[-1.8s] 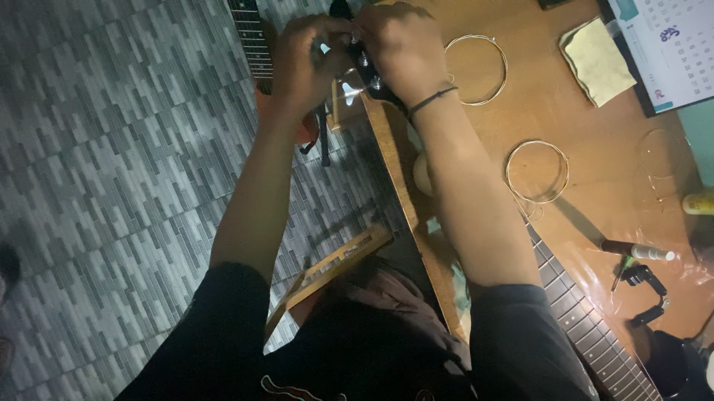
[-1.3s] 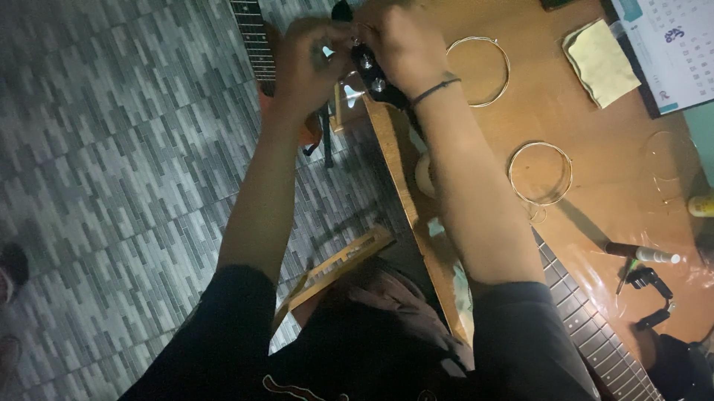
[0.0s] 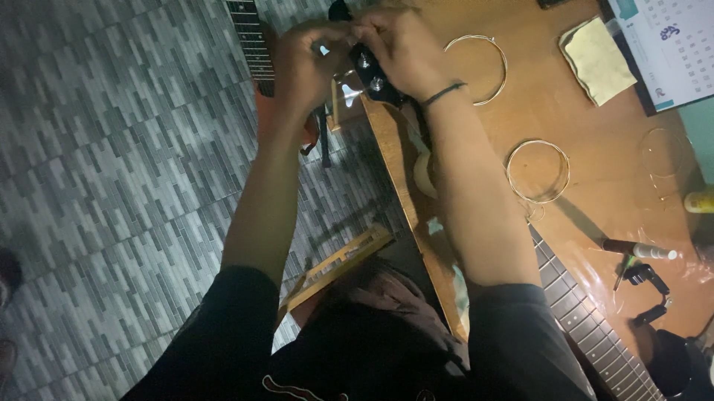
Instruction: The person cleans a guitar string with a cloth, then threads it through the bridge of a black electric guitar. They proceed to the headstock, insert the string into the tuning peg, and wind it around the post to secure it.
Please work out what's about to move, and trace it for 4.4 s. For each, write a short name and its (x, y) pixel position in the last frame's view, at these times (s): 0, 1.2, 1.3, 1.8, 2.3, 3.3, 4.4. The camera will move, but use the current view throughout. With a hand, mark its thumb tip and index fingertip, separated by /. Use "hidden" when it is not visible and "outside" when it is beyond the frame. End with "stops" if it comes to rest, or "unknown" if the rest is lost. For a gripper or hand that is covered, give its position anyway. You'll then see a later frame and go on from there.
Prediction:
black electric guitar: (556, 283) (556, 283) (556, 283) (587, 312) (587, 316) (569, 299) (576, 305)
left hand: (358, 32)/(358, 32) (348, 35)/(354, 39) (352, 35)/(354, 29) (348, 34)/(350, 28) (317, 28)/(321, 26) (333, 67)/(324, 47) (314, 43)/(321, 39)
right hand: (357, 26)/(363, 42) (363, 24)/(363, 40) (363, 29)/(364, 39) (358, 47)/(376, 57) (346, 84)/(363, 34) (367, 59)/(356, 48) (354, 68)/(362, 32)

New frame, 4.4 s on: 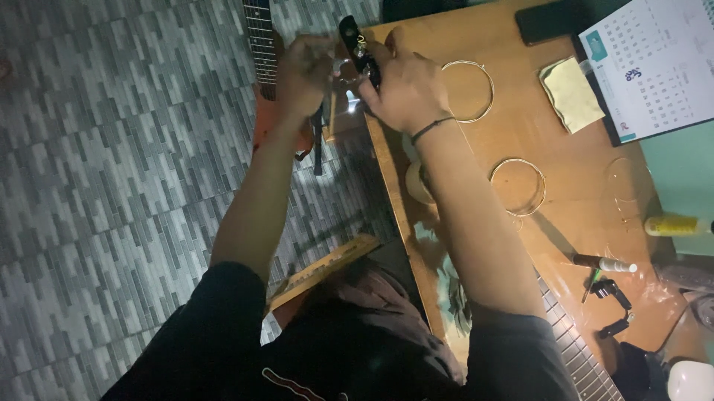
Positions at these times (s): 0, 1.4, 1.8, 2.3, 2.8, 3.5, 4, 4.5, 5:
black electric guitar: (549, 303) (533, 290) stops
left hand: (327, 50)/(333, 47) (345, 65)/(330, 56) (339, 59)/(333, 54) (333, 83)/(336, 55) (343, 83)/(331, 46) (334, 70)/(339, 58) (340, 65)/(337, 67) (335, 76)/(336, 56) (338, 68)/(337, 68)
right hand: (362, 74)/(371, 45) (362, 85)/(379, 60) (357, 85)/(387, 76) (358, 84)/(379, 52) (359, 85)/(378, 54) (357, 87)/(375, 45) (354, 84)/(376, 48) stops

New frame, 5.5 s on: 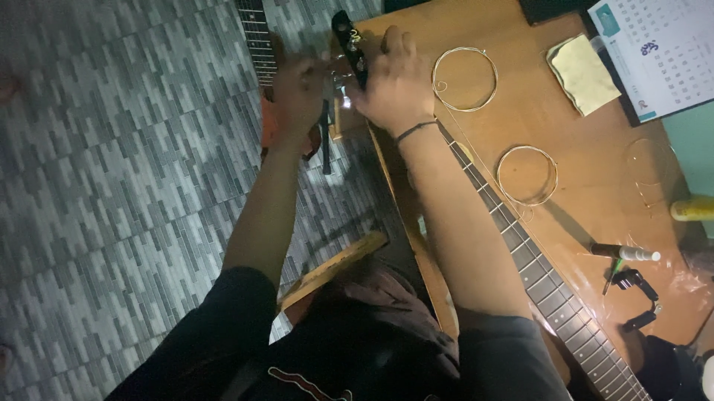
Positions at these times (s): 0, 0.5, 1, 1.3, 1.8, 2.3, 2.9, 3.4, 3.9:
left hand: (321, 59)/(328, 77) (330, 62)/(341, 85) (328, 56)/(332, 78) (334, 59)/(337, 62) (332, 61)/(334, 68) (327, 55)/(332, 71) (332, 62)/(340, 69) (324, 52)/(320, 57) (335, 64)/(326, 52)
right hand: (348, 84)/(374, 61) (349, 83)/(369, 54) (351, 80)/(367, 51) (348, 80)/(367, 56) (348, 83)/(362, 57) (353, 81)/(362, 52) (356, 85)/(367, 58) stops

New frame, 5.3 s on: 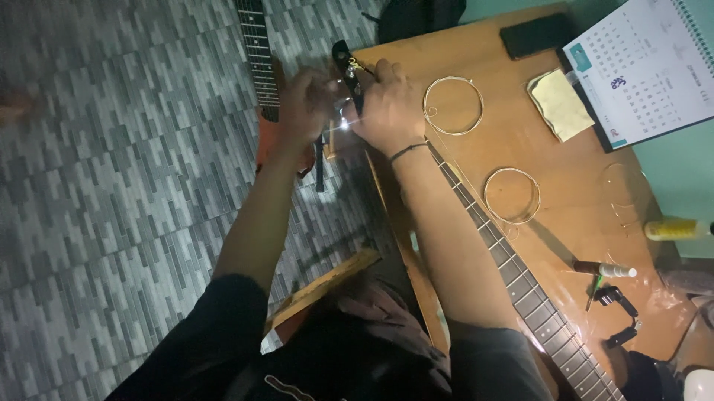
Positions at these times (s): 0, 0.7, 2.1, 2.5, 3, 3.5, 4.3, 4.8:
left hand: (330, 88)/(329, 85) (327, 75)/(340, 79) (330, 110)/(328, 68) (333, 85)/(334, 85) (331, 98)/(335, 73) (335, 95)/(331, 78) (338, 111)/(329, 72) (348, 120)/(326, 57)

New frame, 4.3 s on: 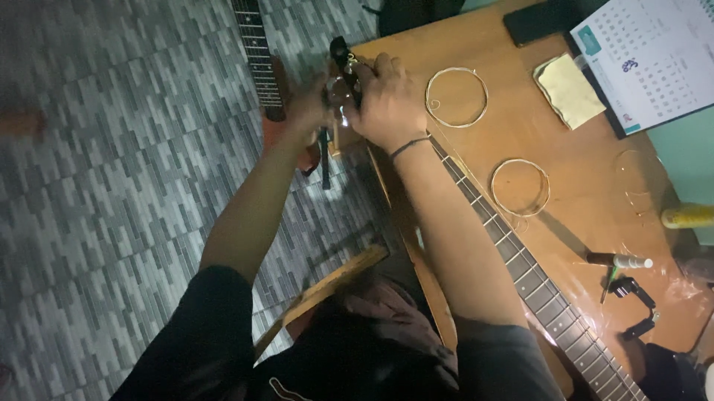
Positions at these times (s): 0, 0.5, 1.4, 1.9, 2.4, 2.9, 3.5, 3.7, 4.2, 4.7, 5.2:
left hand: (338, 109)/(328, 69) (349, 118)/(324, 55) (321, 81)/(336, 87) (329, 80)/(323, 92) (331, 72)/(332, 81) (329, 84)/(327, 84) (327, 75)/(335, 104) (324, 68)/(333, 101) (327, 77)/(336, 87) (327, 70)/(319, 95) (325, 76)/(335, 79)

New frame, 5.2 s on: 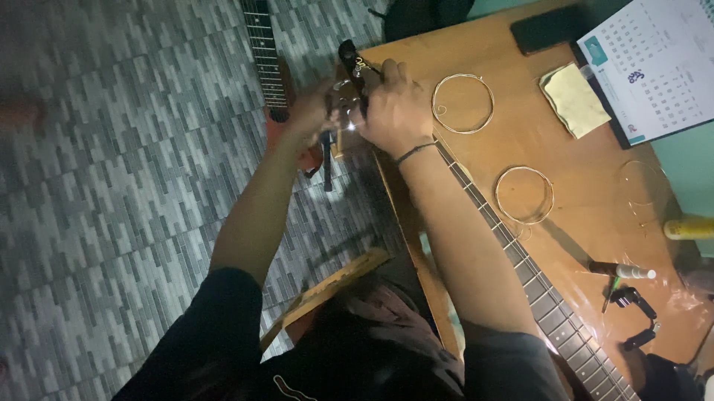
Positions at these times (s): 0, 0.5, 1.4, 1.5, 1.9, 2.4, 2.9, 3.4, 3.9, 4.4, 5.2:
left hand: (333, 80)/(343, 82) (330, 68)/(341, 79) (336, 82)/(336, 87) (333, 101)/(334, 96) (337, 96)/(338, 89) (339, 87)/(342, 91) (338, 94)/(328, 105) (331, 87)/(332, 100) (333, 72)/(346, 98) (334, 73)/(349, 86) (337, 79)/(335, 107)

